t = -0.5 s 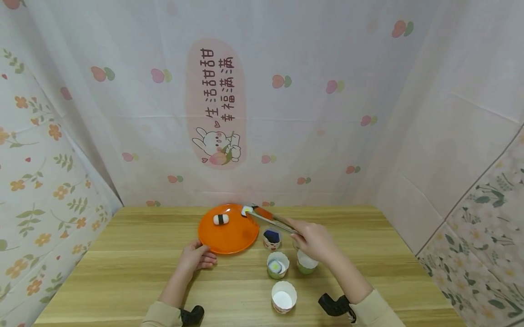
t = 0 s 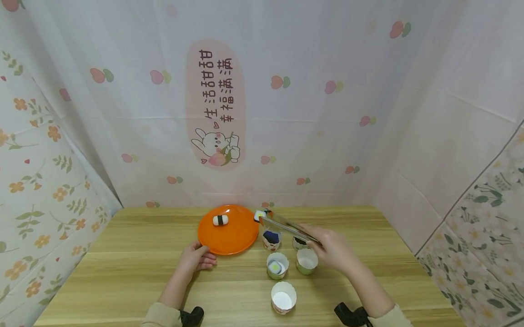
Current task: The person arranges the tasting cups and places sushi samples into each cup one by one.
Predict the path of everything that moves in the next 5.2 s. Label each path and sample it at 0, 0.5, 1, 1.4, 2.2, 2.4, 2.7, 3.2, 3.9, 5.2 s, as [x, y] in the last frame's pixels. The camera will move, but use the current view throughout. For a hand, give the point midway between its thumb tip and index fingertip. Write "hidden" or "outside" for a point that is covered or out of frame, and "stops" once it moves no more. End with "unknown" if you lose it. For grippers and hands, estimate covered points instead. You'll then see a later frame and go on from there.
metal tongs: [288, 227] [300, 235] [311, 241] [320, 244] [338, 260] [338, 260] [339, 261] [339, 262] [336, 263] [317, 246]
yellow-topped sushi with seaweed band: [260, 215] [270, 223] [278, 226] [285, 231] [303, 248] [306, 251] [307, 254] [306, 264] stops
right hand: [306, 236] [318, 244] [330, 250] [338, 253] [360, 270] [364, 272] [366, 273] [363, 274] [358, 272] [335, 255]

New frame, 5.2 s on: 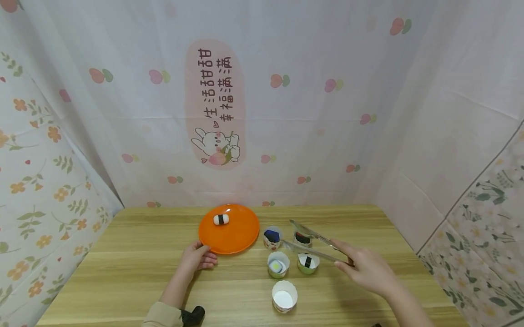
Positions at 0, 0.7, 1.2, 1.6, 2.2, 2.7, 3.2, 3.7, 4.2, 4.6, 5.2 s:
metal tongs: [318, 245] [300, 238] [288, 232] [280, 228] [265, 224] [258, 222] [249, 221] [241, 222] [238, 222] [235, 222] [234, 224]
right hand: [335, 254] [316, 247] [304, 239] [297, 235] [281, 229] [271, 226] [260, 225] [253, 227] [250, 228] [248, 229] [244, 230]

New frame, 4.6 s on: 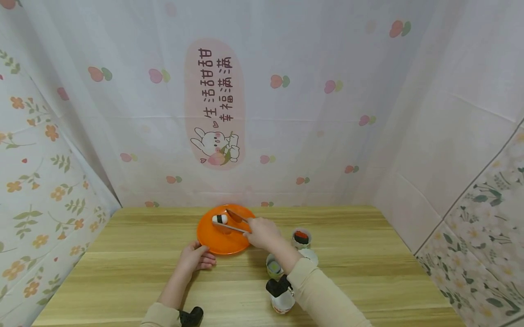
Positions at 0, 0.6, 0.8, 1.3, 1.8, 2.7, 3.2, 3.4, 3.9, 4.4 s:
metal tongs: [234, 223] [232, 224] [232, 224] [232, 224] [232, 224] [238, 224] [241, 223] [243, 223] [246, 225] [249, 228]
right hand: [247, 230] [243, 230] [242, 232] [242, 234] [242, 235] [248, 231] [251, 229] [253, 229] [257, 231] [260, 234]

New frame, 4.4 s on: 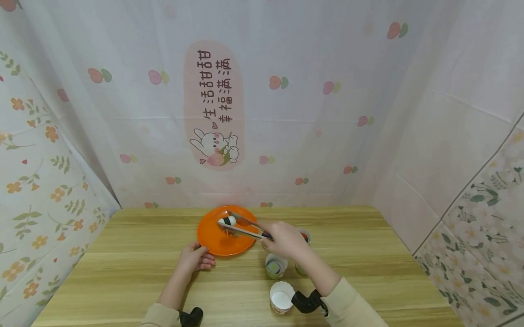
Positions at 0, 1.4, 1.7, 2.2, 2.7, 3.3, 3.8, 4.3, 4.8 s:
metal tongs: [248, 228] [270, 234] [278, 236] [287, 245] [296, 256] [307, 269] [314, 278] [317, 285] [318, 287]
white sushi with seaweed band: [227, 222] [244, 226] [250, 230] [257, 239] [264, 255] [275, 270] [283, 280] [284, 288] [284, 290]
right hand: [259, 234] [287, 240] [293, 243] [304, 252] [313, 260] [325, 271] [334, 280] [335, 285] [336, 288]

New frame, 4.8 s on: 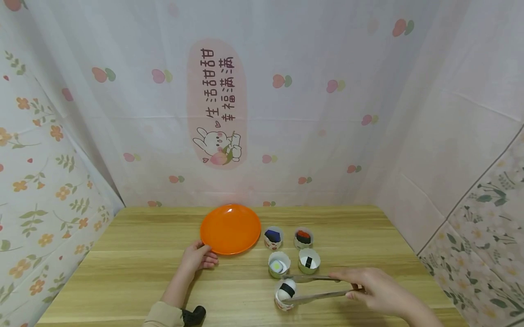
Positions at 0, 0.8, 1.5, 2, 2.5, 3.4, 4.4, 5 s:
metal tongs: [321, 287] [319, 284] [323, 273] [327, 264] [335, 252] [342, 236] [348, 233] [348, 234]
right hand: [339, 288] [338, 286] [341, 280] [346, 274] [352, 263] [359, 249] stops

